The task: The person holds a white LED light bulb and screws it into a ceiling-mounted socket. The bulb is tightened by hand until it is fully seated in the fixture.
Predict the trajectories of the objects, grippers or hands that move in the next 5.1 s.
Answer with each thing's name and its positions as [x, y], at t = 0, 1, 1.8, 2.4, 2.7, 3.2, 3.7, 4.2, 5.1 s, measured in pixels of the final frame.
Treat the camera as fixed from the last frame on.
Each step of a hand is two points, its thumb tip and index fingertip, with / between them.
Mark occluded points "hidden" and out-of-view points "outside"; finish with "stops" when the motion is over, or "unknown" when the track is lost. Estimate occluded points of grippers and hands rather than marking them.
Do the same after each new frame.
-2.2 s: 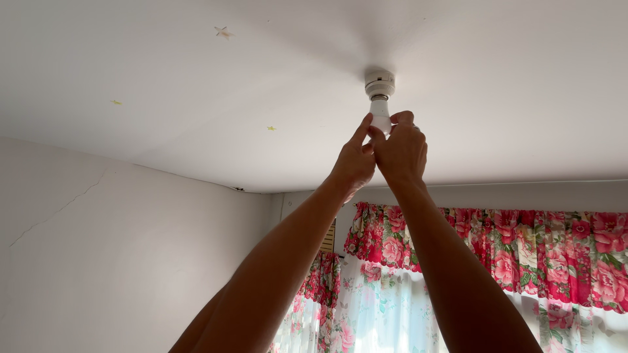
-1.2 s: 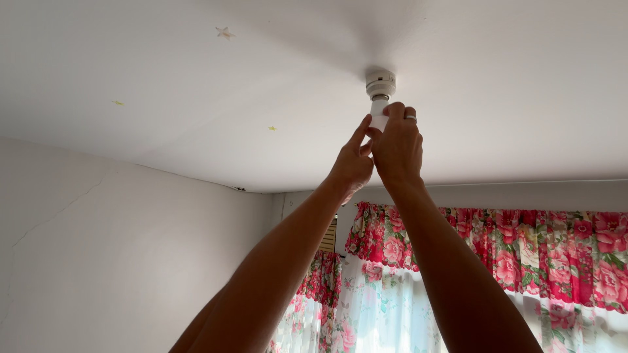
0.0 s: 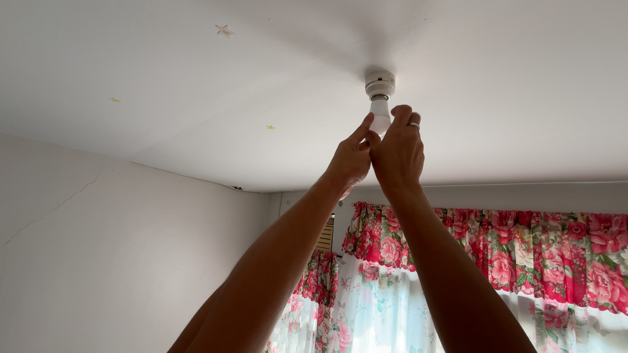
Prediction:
left hand: [371, 152]/[371, 115] [362, 163]/[368, 111] [367, 158]/[378, 110] [360, 165]/[371, 108] [362, 169]/[372, 112] [365, 160]/[374, 109] [362, 161]/[371, 111] [363, 164]/[370, 110] [370, 160]/[379, 112]

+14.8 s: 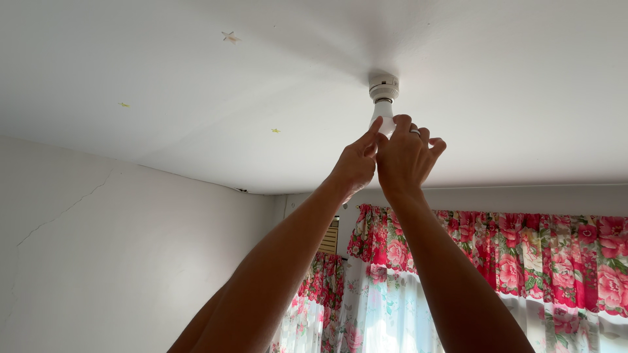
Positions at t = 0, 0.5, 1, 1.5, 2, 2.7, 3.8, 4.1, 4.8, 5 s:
left hand: [367, 172]/[381, 120] [365, 168]/[378, 115] [368, 162]/[380, 118] [368, 156]/[371, 116] [372, 162]/[374, 115] [365, 163]/[377, 115] [372, 160]/[384, 116] [372, 157]/[383, 116] [365, 165]/[381, 115] [366, 164]/[380, 115]
right hand: [379, 136]/[398, 124] [379, 132]/[400, 125] [379, 139]/[391, 109] [378, 131]/[391, 115] [380, 133]/[393, 116] [377, 131]/[395, 121] [380, 129]/[396, 124] [377, 133]/[402, 119] [379, 128]/[398, 124] [380, 128]/[397, 125]

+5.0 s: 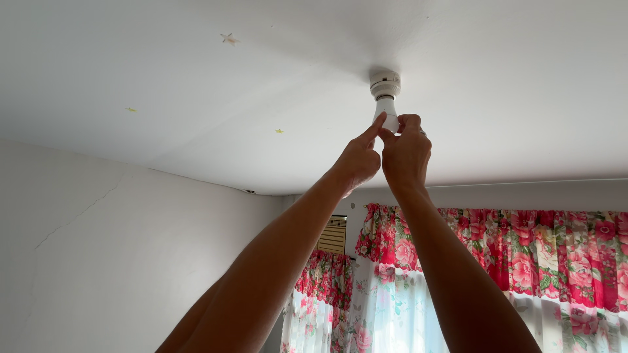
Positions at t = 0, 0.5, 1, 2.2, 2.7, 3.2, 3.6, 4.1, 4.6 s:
right hand: [383, 127]/[400, 124] [381, 130]/[408, 112] [384, 131]/[396, 113] [384, 129]/[399, 112] [385, 132]/[394, 115] [384, 129]/[396, 114] [381, 131]/[396, 114] [378, 134]/[404, 124] [382, 128]/[401, 125]

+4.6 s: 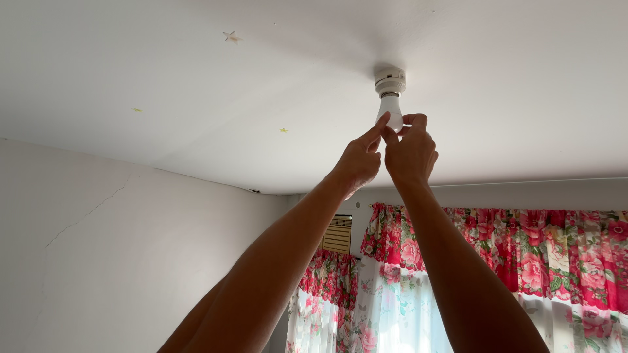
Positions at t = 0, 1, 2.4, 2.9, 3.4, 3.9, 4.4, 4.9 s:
right hand: [385, 128]/[405, 124] [384, 132]/[397, 114] [382, 138]/[411, 105] [384, 128]/[401, 116] [384, 128]/[399, 116] [380, 131]/[402, 124] [383, 129]/[401, 125] [382, 131]/[406, 117]

